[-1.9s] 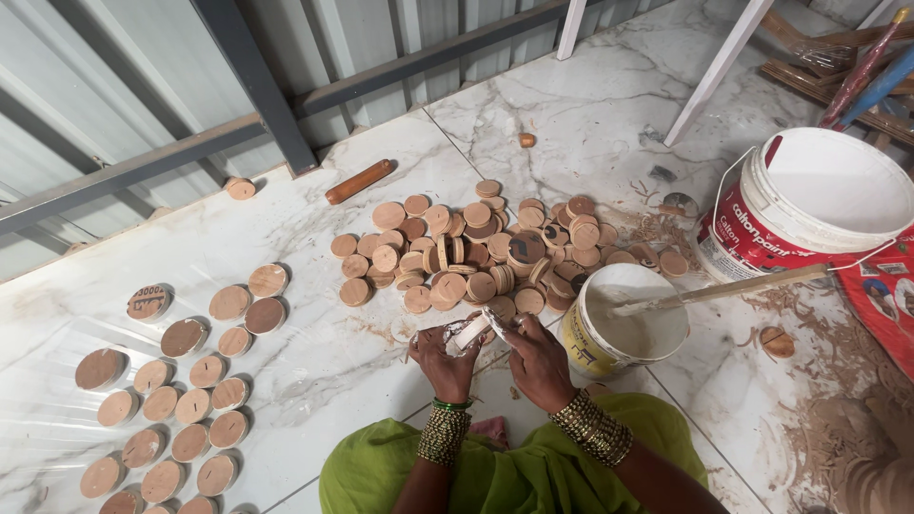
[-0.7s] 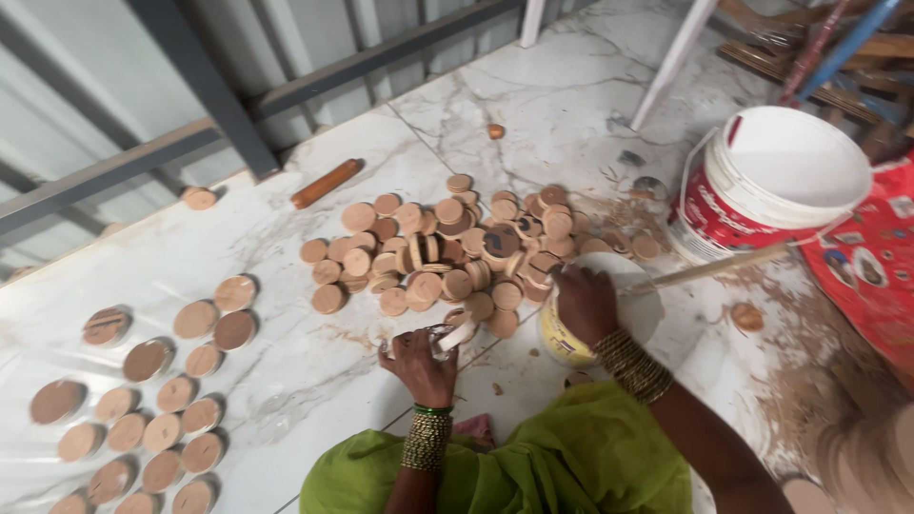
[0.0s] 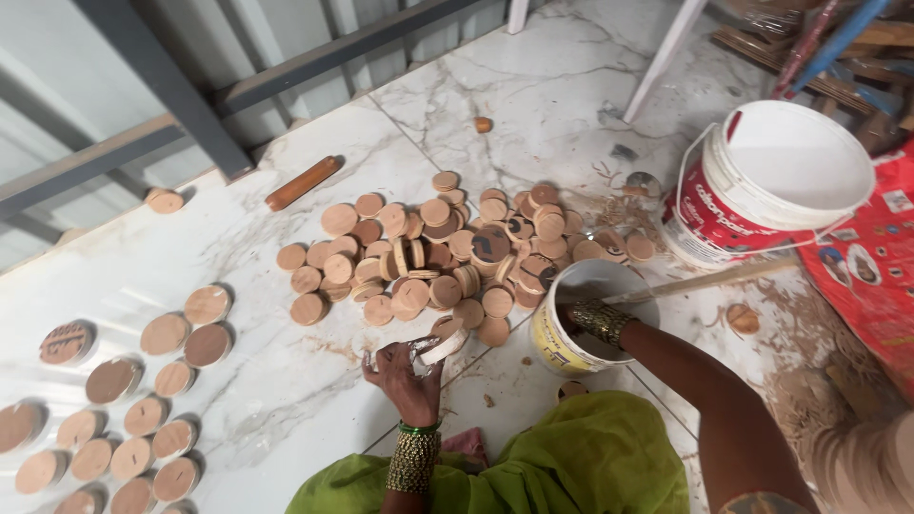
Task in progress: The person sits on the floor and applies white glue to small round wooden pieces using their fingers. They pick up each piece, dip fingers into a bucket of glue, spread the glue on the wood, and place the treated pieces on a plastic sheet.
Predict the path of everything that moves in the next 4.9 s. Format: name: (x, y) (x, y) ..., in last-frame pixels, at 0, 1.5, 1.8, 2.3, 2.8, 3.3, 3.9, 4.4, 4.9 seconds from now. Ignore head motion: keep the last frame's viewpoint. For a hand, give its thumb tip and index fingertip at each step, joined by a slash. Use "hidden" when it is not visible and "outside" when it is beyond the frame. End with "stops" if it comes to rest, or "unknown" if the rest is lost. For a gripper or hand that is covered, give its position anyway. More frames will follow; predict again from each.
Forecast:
round wooden disc with white glue-coated rim: (444, 347) (451, 333) (452, 330) (446, 330) (447, 331) (447, 331) (447, 331) (448, 326) (434, 328)
left hand: (441, 361)/(417, 344) (457, 341)/(433, 328) (457, 339)/(434, 326) (452, 337)/(429, 328) (452, 339)/(432, 326) (453, 339)/(431, 327) (452, 340)/(430, 329) (444, 339)/(429, 326) (428, 341)/(423, 327)
right hand: (558, 330)/(545, 330) (504, 321)/(487, 300) (499, 317)/(490, 306) (473, 359)/(449, 328) (491, 332)/(484, 302) (499, 325)/(490, 298) (495, 325)/(488, 299) (500, 328)/(491, 306) (481, 346)/(472, 311)

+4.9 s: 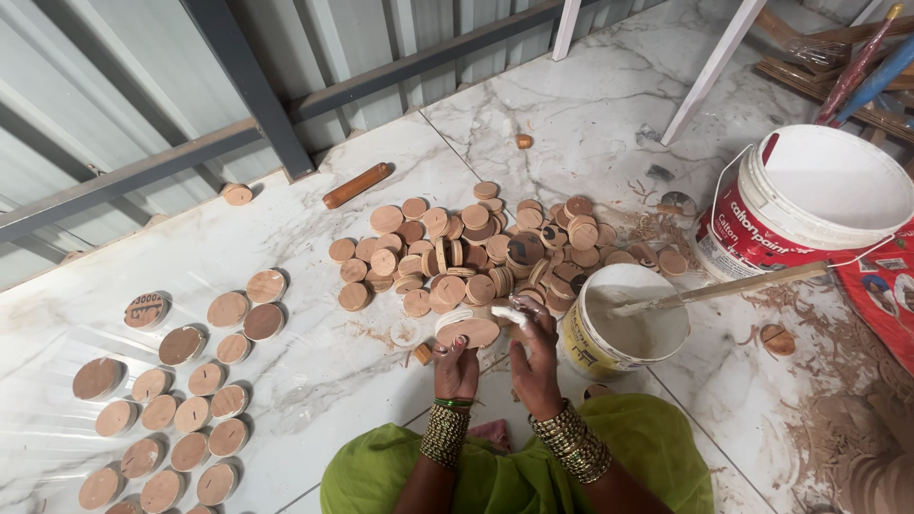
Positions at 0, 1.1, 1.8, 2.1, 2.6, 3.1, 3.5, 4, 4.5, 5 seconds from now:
left hand: (461, 340)/(457, 327) (463, 339)/(454, 329) (486, 337)/(466, 325) (483, 340)/(464, 325) (477, 340)/(457, 328) (481, 339)/(454, 332) stops
right hand: (513, 342)/(507, 307) (503, 342)/(520, 305) (513, 344)/(511, 304) (506, 361)/(488, 332) (512, 359)/(496, 329) (529, 337)/(514, 306) (513, 350)/(493, 317) (476, 349)/(517, 298) (494, 336)/(532, 286) (521, 329)/(522, 300)

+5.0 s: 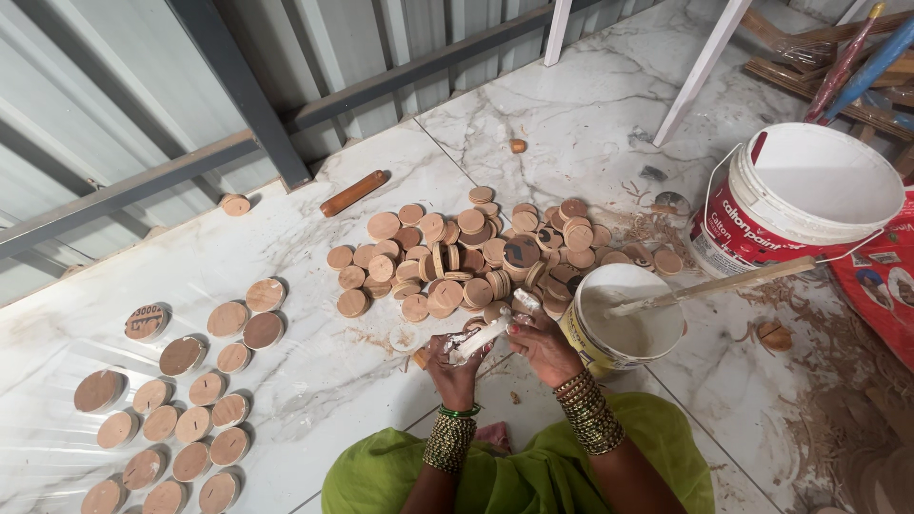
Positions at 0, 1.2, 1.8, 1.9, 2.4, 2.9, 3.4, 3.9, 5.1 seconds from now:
right hand: (519, 331)/(519, 302) (517, 349)/(508, 314) (512, 349)/(493, 314) (505, 351)/(481, 322) (523, 346)/(499, 312) (528, 347)/(505, 315) (533, 343)/(516, 316) (530, 349)/(510, 311) (516, 332)/(508, 298)

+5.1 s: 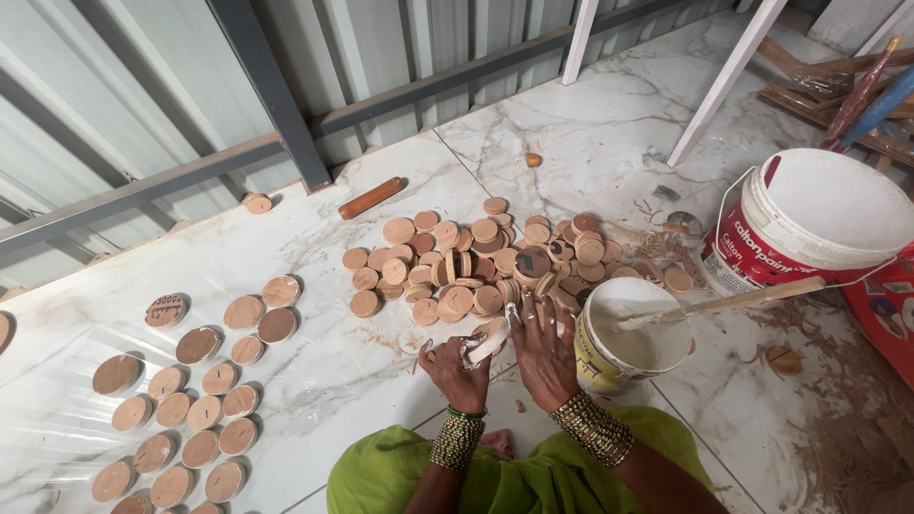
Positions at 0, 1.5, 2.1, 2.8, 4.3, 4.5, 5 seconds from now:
right hand: (525, 341)/(518, 307) (511, 372)/(491, 343) (523, 353)/(508, 330) (541, 350)/(533, 330) (507, 355)/(501, 331) (499, 356)/(491, 338) (552, 320)/(546, 285)

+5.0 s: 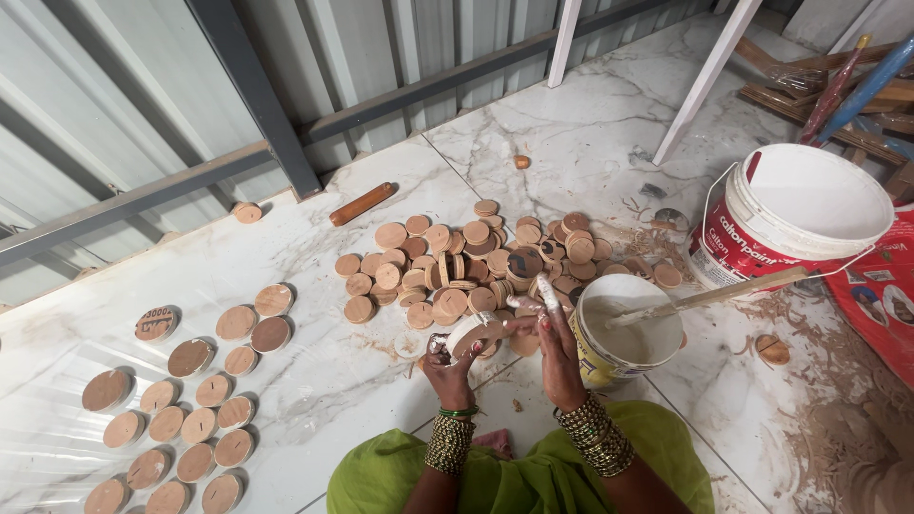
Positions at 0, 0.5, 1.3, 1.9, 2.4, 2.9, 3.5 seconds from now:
round wooden disc with white glue-coated rim: (474, 334) (468, 347) (476, 348) (479, 353) (478, 350) (476, 346) (464, 341)
left hand: (479, 344)/(461, 333) (468, 356)/(453, 335) (477, 360)/(459, 338) (477, 366)/(458, 344) (478, 363)/(459, 344) (477, 360)/(459, 339) (461, 349)/(439, 322)
right hand: (545, 318)/(538, 284) (531, 368)/(553, 306) (616, 291)/(632, 256) (612, 261)/(627, 230) (607, 251)/(634, 228) (614, 227)/(635, 191) (618, 287)/(633, 250)

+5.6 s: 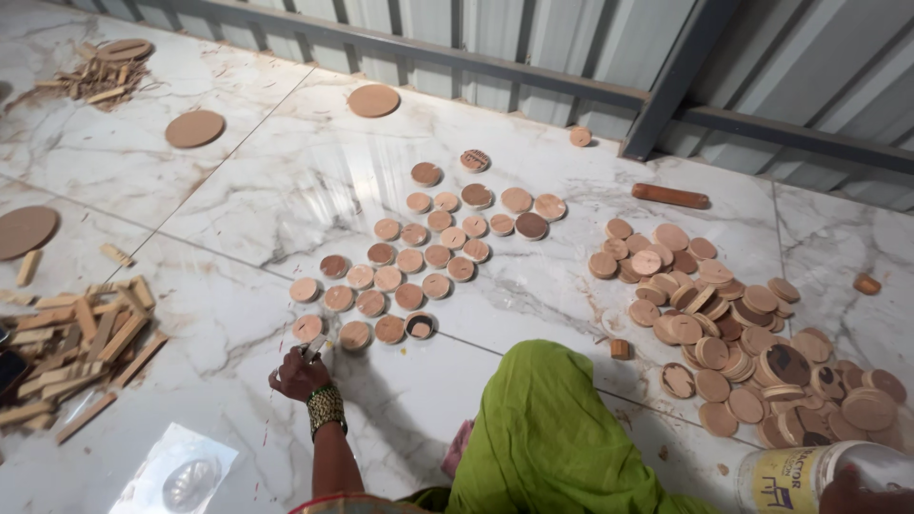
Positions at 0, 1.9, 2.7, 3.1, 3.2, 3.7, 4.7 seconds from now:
round wooden disc with white glue-coated rim: (313, 347) (524, 172) stops
left hand: (304, 343)/(303, 343) (478, 224)/(478, 213) (652, 347)/(649, 318) (639, 372)/(631, 353) (642, 370)/(634, 352) (651, 391)/(648, 368) (648, 397)/(648, 377)
right hand: (840, 446)/outside outside (820, 465)/(887, 500) (867, 495)/(907, 507) (874, 509)/outside (850, 505)/outside (843, 513)/outside

